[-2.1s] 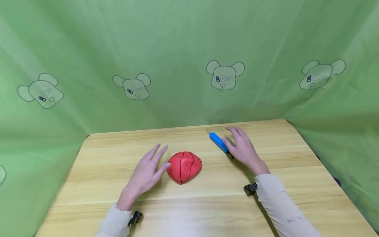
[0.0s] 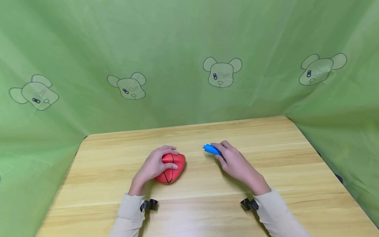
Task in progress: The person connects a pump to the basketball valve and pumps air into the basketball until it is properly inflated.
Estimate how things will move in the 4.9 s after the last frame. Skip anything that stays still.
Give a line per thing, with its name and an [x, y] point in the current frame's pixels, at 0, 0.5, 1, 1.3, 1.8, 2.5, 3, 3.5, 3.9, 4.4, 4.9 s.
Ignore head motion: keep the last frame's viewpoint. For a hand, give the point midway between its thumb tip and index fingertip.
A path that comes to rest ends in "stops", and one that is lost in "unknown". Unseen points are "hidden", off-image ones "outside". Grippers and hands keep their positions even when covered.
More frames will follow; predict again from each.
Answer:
blue hand pump with black plunger: [219, 153] [212, 156] [213, 155] [214, 154] [214, 154] [212, 155] [212, 154] [211, 154] [211, 155] stops
left hand: [188, 160] [183, 152] [187, 154] [188, 156] [188, 156] [188, 155] [189, 155] stops
right hand: [222, 149] [215, 152] [216, 154] [216, 154] [215, 155] [212, 155] [211, 154] [210, 153] [210, 154] [209, 154] [207, 156]

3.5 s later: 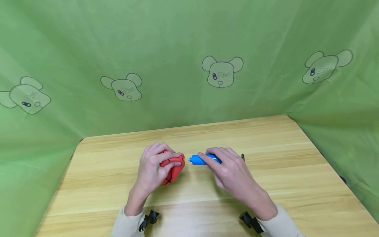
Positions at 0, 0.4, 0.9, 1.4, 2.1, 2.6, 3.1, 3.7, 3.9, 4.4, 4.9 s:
small red basketball: [170, 167] [170, 168] [171, 168] [171, 168] [173, 172] [175, 169] [175, 170] [176, 173] [176, 172] [168, 164] [155, 158]
blue hand pump with black plunger: [211, 159] [211, 160] [211, 160] [209, 163] [209, 163] [214, 158] [215, 161] [214, 164] [213, 164] [201, 166] [189, 171]
left hand: [189, 158] [190, 159] [190, 158] [191, 158] [193, 161] [194, 160] [191, 159] [192, 162] [192, 162] [186, 159] [178, 157]
right hand: [210, 158] [210, 159] [209, 159] [207, 161] [207, 163] [212, 160] [212, 161] [211, 164] [210, 163] [203, 164] [201, 172]

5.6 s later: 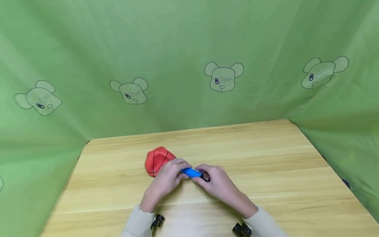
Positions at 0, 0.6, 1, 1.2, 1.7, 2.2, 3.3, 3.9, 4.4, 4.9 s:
small red basketball: [160, 162] [160, 162] [160, 162] [160, 162] [162, 162] [160, 161] [158, 160] [155, 160] [155, 159] [150, 159]
blue hand pump with black plunger: [190, 172] [192, 171] [192, 171] [191, 172] [192, 172] [188, 170] [186, 169] [183, 168] [181, 166] [179, 166]
left hand: [200, 171] [210, 172] [209, 174] [208, 176] [207, 176] [205, 176] [204, 175] [200, 174] stops
right hand: [203, 174] [215, 179] [215, 179] [214, 180] [216, 181] [218, 182] [213, 180] [220, 185] [221, 182] [228, 183]

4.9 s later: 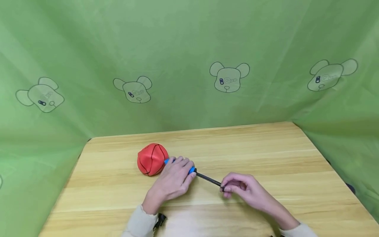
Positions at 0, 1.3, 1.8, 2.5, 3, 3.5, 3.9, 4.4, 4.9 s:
small red basketball: [153, 159] [157, 164] [154, 163] [151, 163] [154, 164] [151, 164] [157, 165] [155, 165] [159, 166]
blue hand pump with black plunger: [182, 167] [186, 170] [183, 168] [180, 166] [183, 169] [180, 167] [187, 170] [185, 169] [190, 171]
right hand: [232, 186] [216, 178] [231, 182] [225, 177] [214, 175] [227, 177] [216, 177] [240, 185] [225, 179]

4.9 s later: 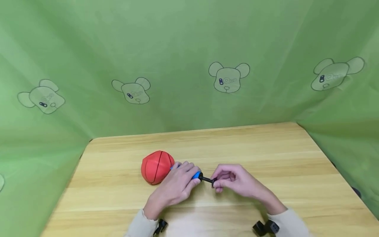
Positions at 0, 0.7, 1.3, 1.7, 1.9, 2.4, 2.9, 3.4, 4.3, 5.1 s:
small red basketball: [158, 168] [156, 168] [153, 168] [153, 168] [147, 167] [155, 169] [151, 169] stops
blue hand pump with black plunger: [188, 172] [186, 172] [183, 171] [181, 169] [174, 165] [186, 172] [181, 171] [173, 165] [172, 164] [176, 166]
left hand: [208, 177] [208, 177] [205, 174] [203, 173] [198, 169] [209, 177] [205, 175] [198, 169] [197, 167] [201, 170]
right hand: [223, 181] [217, 181] [225, 180] [225, 180] [232, 179] [219, 180] [222, 180] [229, 179] stops

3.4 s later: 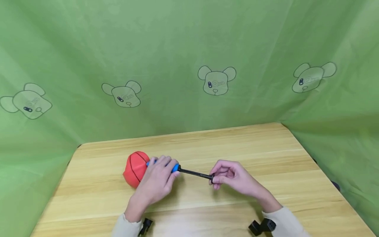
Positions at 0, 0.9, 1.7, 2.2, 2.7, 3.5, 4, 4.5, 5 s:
small red basketball: [139, 170] [138, 170] [141, 169] [149, 171] [149, 172] [150, 173] [143, 171] [149, 173] [144, 172]
blue hand pump with black plunger: [165, 167] [164, 165] [168, 167] [178, 173] [179, 174] [180, 174] [171, 168] [181, 175] [174, 171]
left hand: [190, 169] [189, 168] [193, 170] [200, 176] [203, 177] [203, 177] [194, 172] [204, 179] [196, 175]
right hand: [220, 177] [220, 176] [222, 178] [212, 179] [215, 180] [215, 180] [226, 180] [213, 182] [228, 182]

